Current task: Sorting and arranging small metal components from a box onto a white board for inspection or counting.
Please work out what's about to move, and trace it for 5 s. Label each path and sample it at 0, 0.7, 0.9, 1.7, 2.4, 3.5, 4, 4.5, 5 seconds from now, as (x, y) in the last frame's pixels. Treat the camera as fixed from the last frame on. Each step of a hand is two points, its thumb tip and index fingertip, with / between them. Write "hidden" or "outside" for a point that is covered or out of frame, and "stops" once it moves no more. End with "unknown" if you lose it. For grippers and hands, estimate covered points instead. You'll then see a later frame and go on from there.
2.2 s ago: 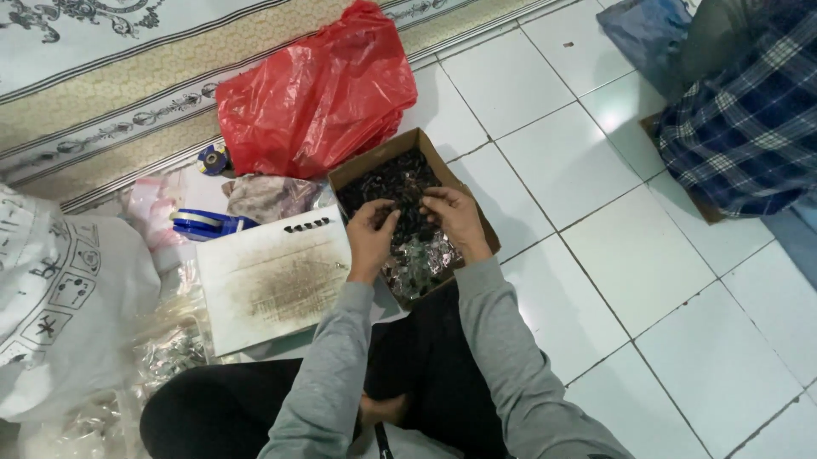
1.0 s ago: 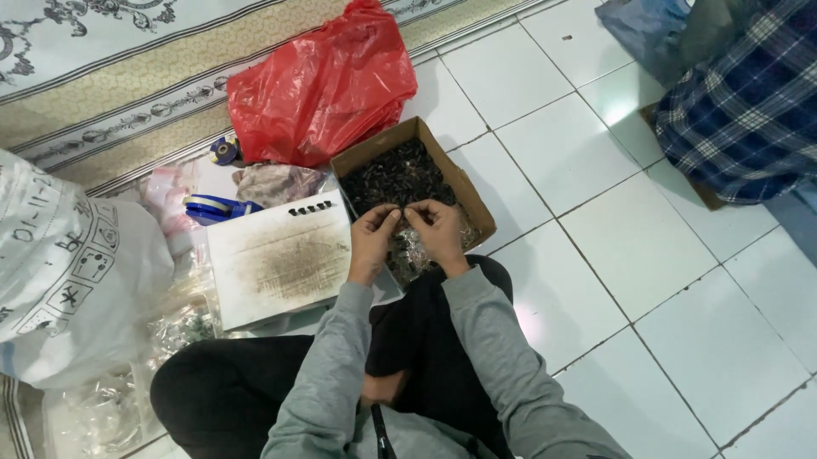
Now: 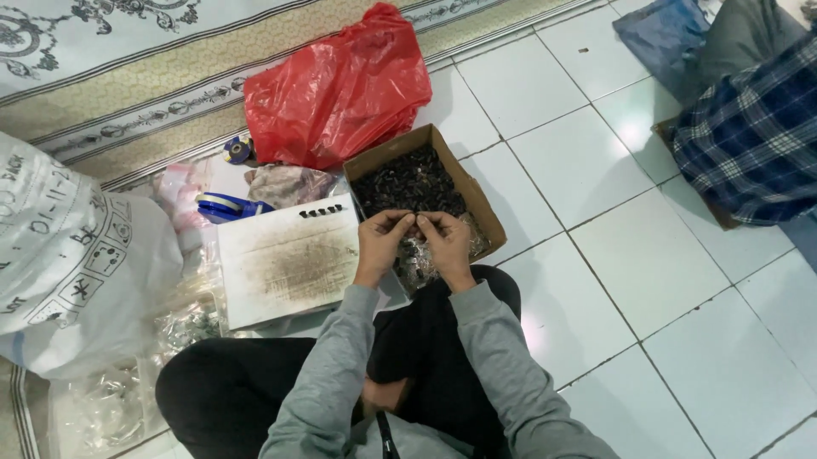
small black metal component: (416, 215) (407, 215) (409, 214) (382, 227) (291, 223) (287, 217) (287, 218) (290, 216) (293, 214)
left hand: (411, 218)/(410, 214) (403, 217)/(401, 210) (404, 216)/(403, 213) (383, 230)/(386, 223) (296, 228)/(295, 222) (293, 228)/(292, 220) (293, 229)/(291, 218) (313, 222)/(307, 208) (408, 229)/(407, 230)
right hand: (420, 218)/(418, 217) (413, 222)/(412, 217) (414, 219)/(410, 215) (385, 230)/(380, 224) (298, 224)/(295, 219) (295, 222)/(295, 215) (296, 222)/(294, 212) (405, 181)/(405, 173) (440, 213)/(440, 206)

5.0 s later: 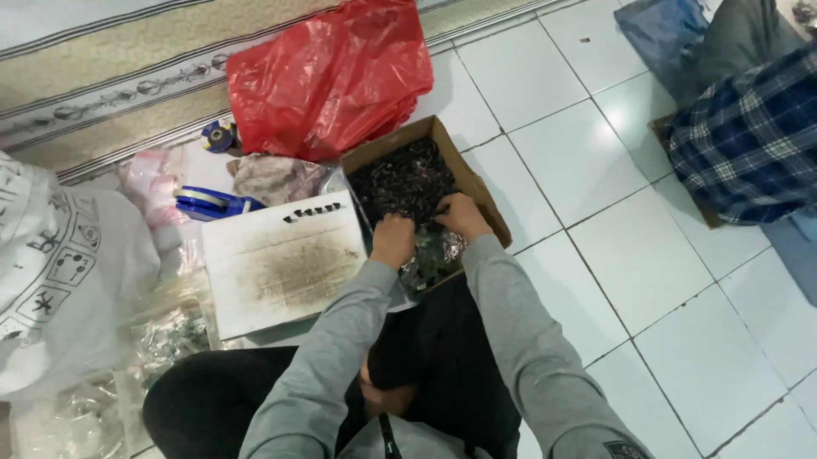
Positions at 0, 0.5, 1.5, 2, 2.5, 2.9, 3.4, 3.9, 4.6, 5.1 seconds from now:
small black metal component: hidden hidden (388, 196) (375, 225) (380, 249) (393, 254) (390, 218) (406, 218) (403, 233) (404, 227)
left hand: (405, 235)/(405, 236) (402, 227)/(402, 236) (391, 195)/(388, 191) (378, 223)/(376, 218) (388, 251)/(385, 244) (399, 254)/(398, 248) (389, 224)/(394, 213) (399, 219)/(399, 216) (397, 234)/(397, 230) (397, 228)/(398, 228)
right hand: (438, 218)/(437, 210) (419, 209)/(420, 206) (409, 197)/(410, 195) (402, 204)/(403, 208) (411, 210)/(414, 214) (418, 214)/(417, 220) (408, 206)/(406, 205) (415, 219)/(412, 214) (411, 238)/(408, 227) (414, 228)/(410, 222)

